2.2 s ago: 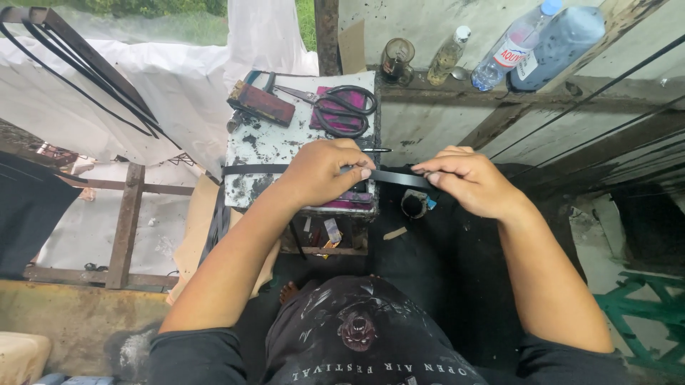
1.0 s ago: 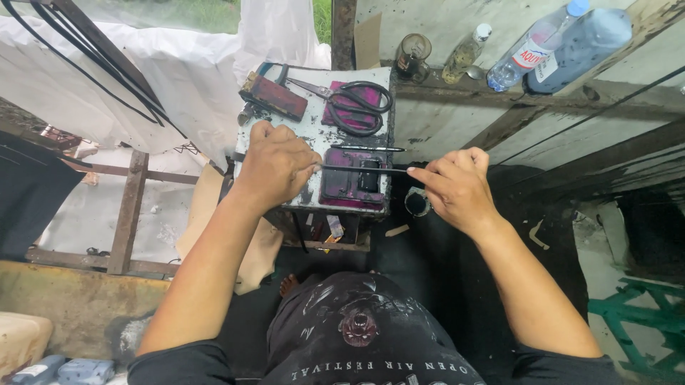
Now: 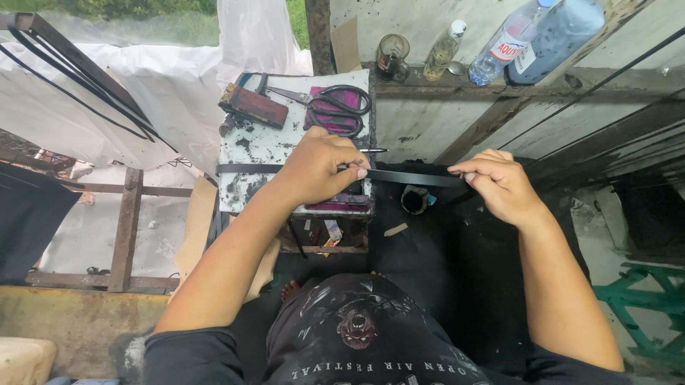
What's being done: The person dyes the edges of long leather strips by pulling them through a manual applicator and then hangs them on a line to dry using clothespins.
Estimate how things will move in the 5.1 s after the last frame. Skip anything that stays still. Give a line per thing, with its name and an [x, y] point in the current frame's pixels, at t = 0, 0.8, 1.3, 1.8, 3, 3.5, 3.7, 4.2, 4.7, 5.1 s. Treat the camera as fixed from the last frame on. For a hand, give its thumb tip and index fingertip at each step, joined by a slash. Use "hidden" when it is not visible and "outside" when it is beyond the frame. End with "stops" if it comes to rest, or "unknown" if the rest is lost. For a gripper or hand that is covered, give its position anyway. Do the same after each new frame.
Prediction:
long black leather strip: [405, 178] [324, 168] [312, 169] [350, 170] [407, 175] [368, 173] [334, 169] [318, 173] [355, 173] [384, 172]
left hand: [365, 175]/[364, 170] [270, 170]/[273, 165] [262, 171]/[262, 167] [301, 167]/[302, 167] [369, 169]/[369, 168] [329, 171]/[336, 168] [281, 171]/[284, 166] [270, 173]/[269, 168] [306, 170]/[307, 168] [336, 170]/[338, 168]
right hand: [467, 172]/[453, 173] [396, 169]/[382, 168] [378, 172]/[364, 169] [415, 172]/[401, 169] [467, 173]/[453, 172] [415, 175]/[404, 170] [401, 170]/[389, 166] [385, 174]/[370, 172] [420, 175]/[405, 173] [449, 175]/[435, 173]

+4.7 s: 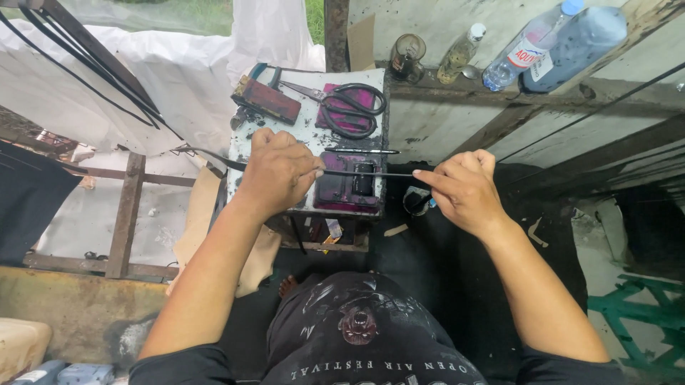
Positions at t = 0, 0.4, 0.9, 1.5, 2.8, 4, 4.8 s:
long black leather strip: [368, 174] [398, 175] [412, 175] [391, 177] [340, 175] [417, 184] [370, 176]
left hand: [319, 169]/[320, 167] [350, 171]/[352, 169] [364, 170]/[365, 169] [359, 175]/[363, 170] [295, 167]/[289, 170] [367, 175]/[365, 172] [315, 175]/[321, 169]
right hand: [433, 180]/[419, 177] [462, 181]/[449, 179] [474, 182]/[461, 178] [431, 182]/[418, 177] [403, 184]/[392, 180] [474, 189]/[462, 186] [437, 181]/[424, 177]

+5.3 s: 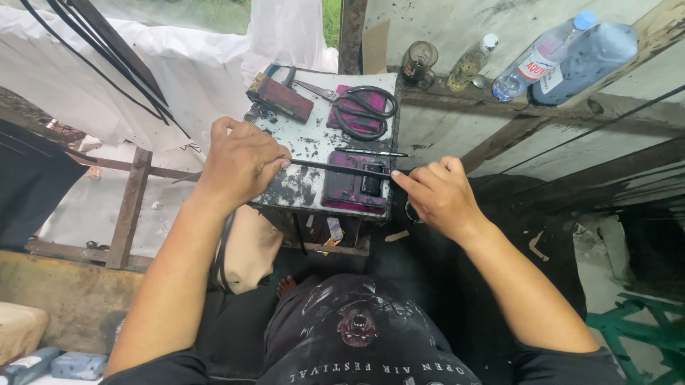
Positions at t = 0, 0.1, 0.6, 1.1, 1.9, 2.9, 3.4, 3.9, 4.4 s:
long black leather strip: [340, 169] [340, 169] [360, 174] [398, 179] [431, 185] [354, 171] [342, 172] [371, 178] [409, 181]
left hand: [285, 162]/[286, 156] [284, 161]/[285, 157] [308, 166]/[308, 164] [346, 169]/[345, 168] [384, 172]/[381, 171] [295, 165]/[296, 161] [289, 165]/[288, 163] [318, 168]/[317, 166] [355, 171]/[349, 179]
right hand: [409, 185]/[396, 177] [407, 185]/[394, 177] [425, 187]/[412, 179] [460, 194]/[449, 187] [490, 194]/[473, 192] [424, 180]/[408, 176] [411, 182]/[394, 177] [438, 188]/[423, 183] [477, 191]/[457, 187]

